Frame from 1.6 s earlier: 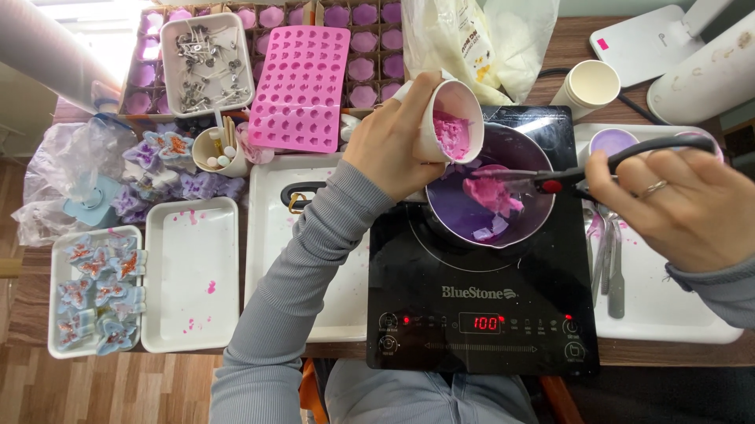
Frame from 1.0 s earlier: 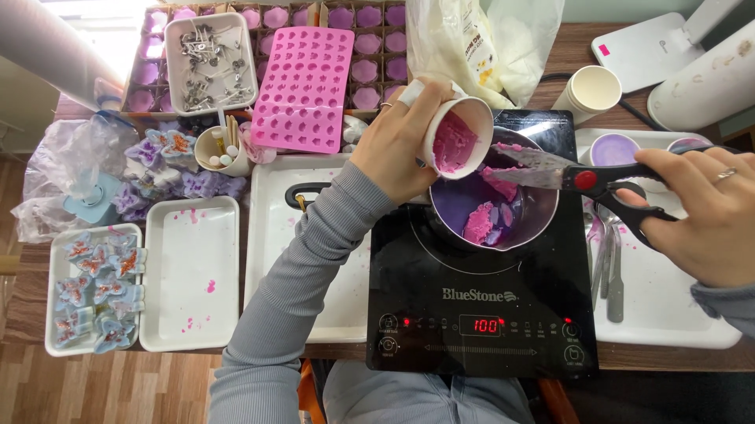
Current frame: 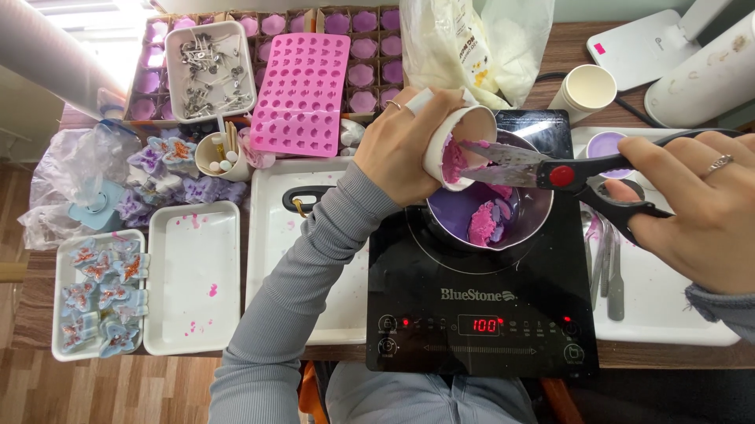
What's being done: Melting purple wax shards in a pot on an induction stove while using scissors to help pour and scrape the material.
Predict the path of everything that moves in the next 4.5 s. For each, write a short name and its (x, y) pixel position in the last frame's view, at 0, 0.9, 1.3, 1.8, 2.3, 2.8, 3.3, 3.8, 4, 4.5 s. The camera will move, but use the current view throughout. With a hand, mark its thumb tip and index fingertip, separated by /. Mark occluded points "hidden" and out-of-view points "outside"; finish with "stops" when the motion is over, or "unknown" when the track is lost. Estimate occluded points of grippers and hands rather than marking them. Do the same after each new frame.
white paper cup with pink wax: (458, 146) (467, 153) (468, 154) (486, 148) (455, 134) (457, 142) (462, 136) (450, 128) (445, 128) (465, 153)
black-handled scissors with red pivot: (564, 175) (525, 174) (529, 176) (535, 162) (574, 165) (553, 185) (549, 176) (591, 162) (615, 154) (546, 168)
left hand: (471, 166)/(461, 97) (465, 173)/(475, 103) (461, 174)/(477, 105) (490, 163)/(494, 102) (451, 165)/(448, 85) (467, 192)/(458, 103) (477, 189)/(452, 84) (458, 172)/(441, 91) (458, 169)/(439, 90) (453, 133)/(481, 110)
right hand: (615, 186)/(633, 147) (600, 192)/(591, 149) (574, 183)/(592, 159) (573, 170)/(599, 158) (609, 180)/(623, 156) (618, 189)/(618, 175) (616, 171)/(608, 154) (635, 190)/(650, 145) (657, 190)/(675, 149) (584, 206)/(600, 155)

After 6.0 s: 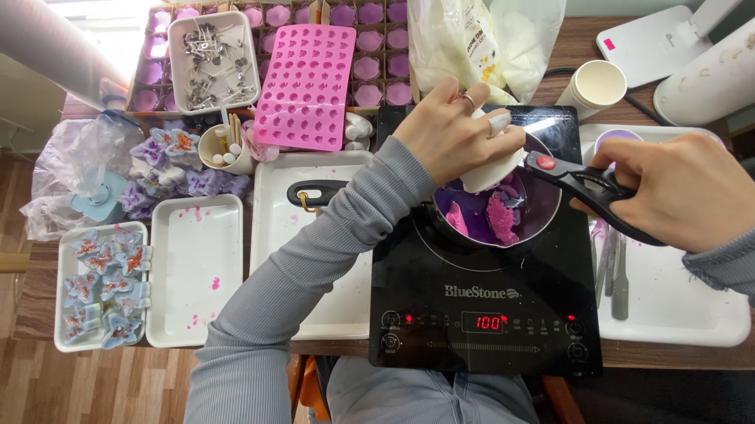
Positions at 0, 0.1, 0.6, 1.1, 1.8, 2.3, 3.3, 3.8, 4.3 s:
white paper cup with pink wax: (492, 163) (492, 162) (485, 155) (470, 138) (461, 138) (475, 153) (475, 156) (472, 156) (483, 150)
black-handled scissors with red pivot: (550, 165) (550, 166) (557, 180) (582, 186) (561, 166) (536, 161) (531, 171) (530, 174) (538, 182)
left hand: (498, 133)/(502, 130) (501, 137)/(505, 132) (490, 125)/(496, 120) (458, 121)/(473, 98) (468, 153)/(457, 96) (472, 154)/(479, 105) (467, 167)/(480, 113) (474, 173)/(481, 114) (469, 140)/(495, 100)
right hand: (569, 208)/(608, 179) (571, 210)/(611, 182) (589, 222)/(623, 195) (610, 227)/(637, 196) (610, 194)/(625, 153) (583, 185)/(605, 149) (565, 186)/(595, 163) (578, 193)/(587, 171) (545, 232)/(570, 191)

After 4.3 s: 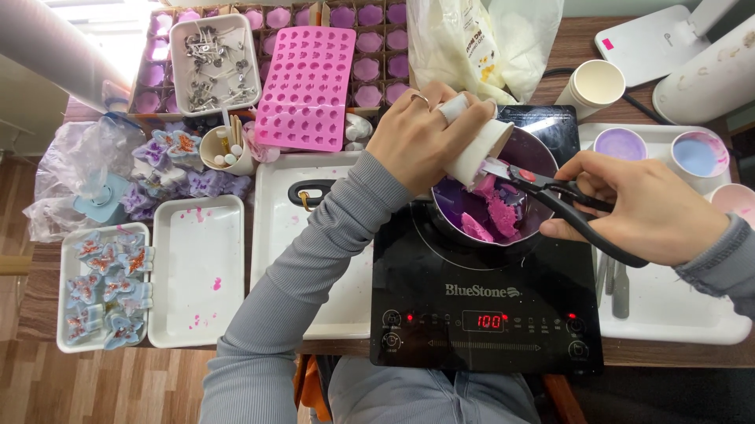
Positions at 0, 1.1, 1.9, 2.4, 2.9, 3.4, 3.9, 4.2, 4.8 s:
white paper cup with pink wax: (478, 150) (484, 148) (488, 150) (472, 143) (454, 141) (456, 144) (453, 142) (457, 146) (469, 160)
black-handled scissors with red pivot: (533, 181) (537, 196) (541, 188) (551, 194) (574, 198) (567, 207) (586, 191) (562, 184) (524, 175)
left hand: (465, 140)/(489, 100) (470, 134)/(488, 101) (475, 136)/(494, 103) (461, 113)/(474, 98) (434, 148)/(448, 94) (448, 154)/(452, 99) (447, 153)/(449, 98) (469, 157)/(456, 102) (466, 163)/(471, 115)
right hand: (541, 231)/(566, 190) (526, 236)/(549, 221) (538, 234)/(571, 209) (563, 243)/(596, 215) (598, 235)/(631, 203) (596, 247)/(628, 220) (606, 241)/(636, 218) (593, 226)/(617, 185) (585, 208)/(586, 167)

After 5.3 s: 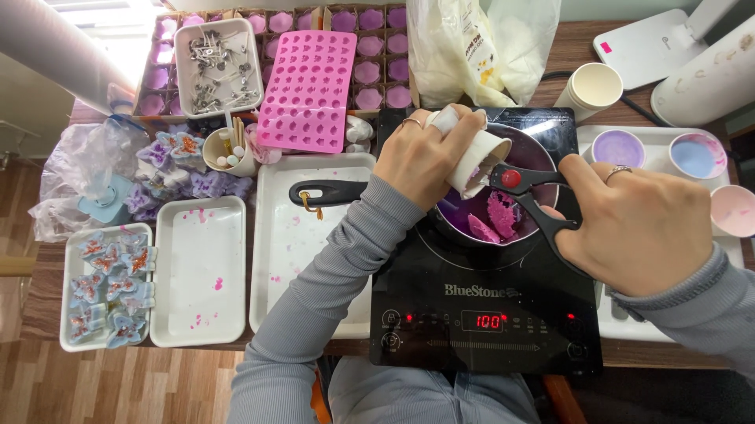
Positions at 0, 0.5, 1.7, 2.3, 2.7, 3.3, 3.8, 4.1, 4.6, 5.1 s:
white paper cup with pink wax: (475, 160) (480, 154) (464, 135) (467, 143) (466, 143) (464, 141) (467, 147) (473, 144) (495, 158) (500, 169)
black-handled scissors with red pivot: (514, 179) (518, 182) (584, 198) (567, 212) (569, 207) (565, 208) (571, 208) (574, 206) (572, 211) (546, 206)
left hand: (459, 154)/(477, 112) (461, 154)/(473, 104) (441, 141)/(449, 92) (473, 155)/(466, 93) (471, 155)/(462, 94) (463, 151)/(455, 92) (473, 166)/(458, 100) (465, 155)/(474, 98) (494, 138)/(512, 116) (503, 148)/(527, 124)
right hand: (556, 210)/(583, 192) (565, 227)/(559, 184) (589, 247)/(622, 214) (626, 255)/(619, 197) (640, 242)/(626, 195) (630, 238)/(624, 200) (597, 251)/(622, 216) (577, 253)/(613, 219) (578, 261)/(611, 232) (545, 250)/(576, 219)

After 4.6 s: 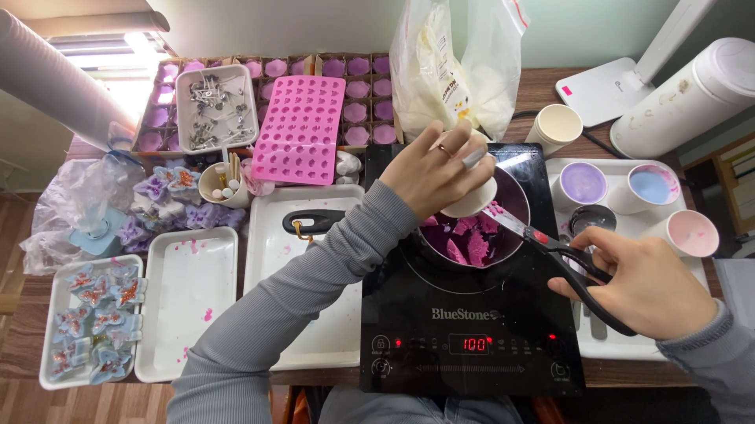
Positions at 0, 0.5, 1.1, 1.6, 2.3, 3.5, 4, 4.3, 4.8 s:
white paper cup with pink wax: (470, 191) (475, 200) (472, 202) (469, 196) (476, 201) (469, 197) (449, 165) (445, 165) (452, 162)
black-handled scissors with red pivot: (541, 238) (518, 234) (525, 232) (521, 240) (517, 222) (518, 226) (544, 228) (547, 227) (515, 226)
left hand: (468, 173)/(483, 154) (477, 182)/(496, 161) (471, 183)/(489, 164) (467, 173)/(483, 156) (475, 177)/(490, 162) (463, 171)/(476, 157) (430, 163)/(445, 124) (435, 162)/(438, 121) (435, 139)/(447, 116)
right hand: (549, 284)/(577, 256) (519, 275)/(545, 245) (529, 272)/(557, 239) (529, 283)/(553, 247) (524, 260)/(551, 225) (523, 263)/(552, 234) (555, 269)/(585, 232) (552, 272)/(581, 230) (523, 268)/(553, 238)

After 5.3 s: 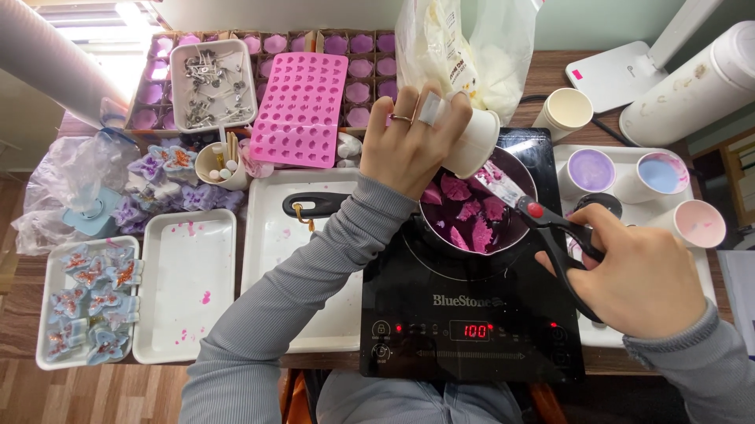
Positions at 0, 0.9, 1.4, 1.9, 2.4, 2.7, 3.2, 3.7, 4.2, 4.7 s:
white paper cup with pink wax: (470, 141) (461, 191) (453, 176) (474, 186) (473, 185) (459, 171) (465, 177) (464, 166) (450, 144) (453, 154)
black-handled scissors with red pivot: (537, 212) (567, 220) (543, 226) (512, 217) (520, 221) (550, 214) (542, 213) (551, 215) (570, 202) (555, 203)
left hand: (445, 114)/(451, 95) (449, 207)/(436, 142) (421, 181)/(438, 128) (448, 192)/(473, 146) (433, 179)/(459, 146) (419, 169)/(442, 137) (442, 152)/(459, 130) (420, 163)/(447, 122) (457, 193)/(416, 132) (463, 197)/(428, 132)
right hand: (537, 259)/(576, 229) (571, 270)/(601, 234) (543, 278)/(576, 236) (548, 253)/(550, 222) (569, 258)/(563, 219) (594, 249)/(600, 217) (594, 253)/(588, 216) (580, 250)/(598, 221) (566, 252)/(594, 217) (550, 255)/(571, 218)

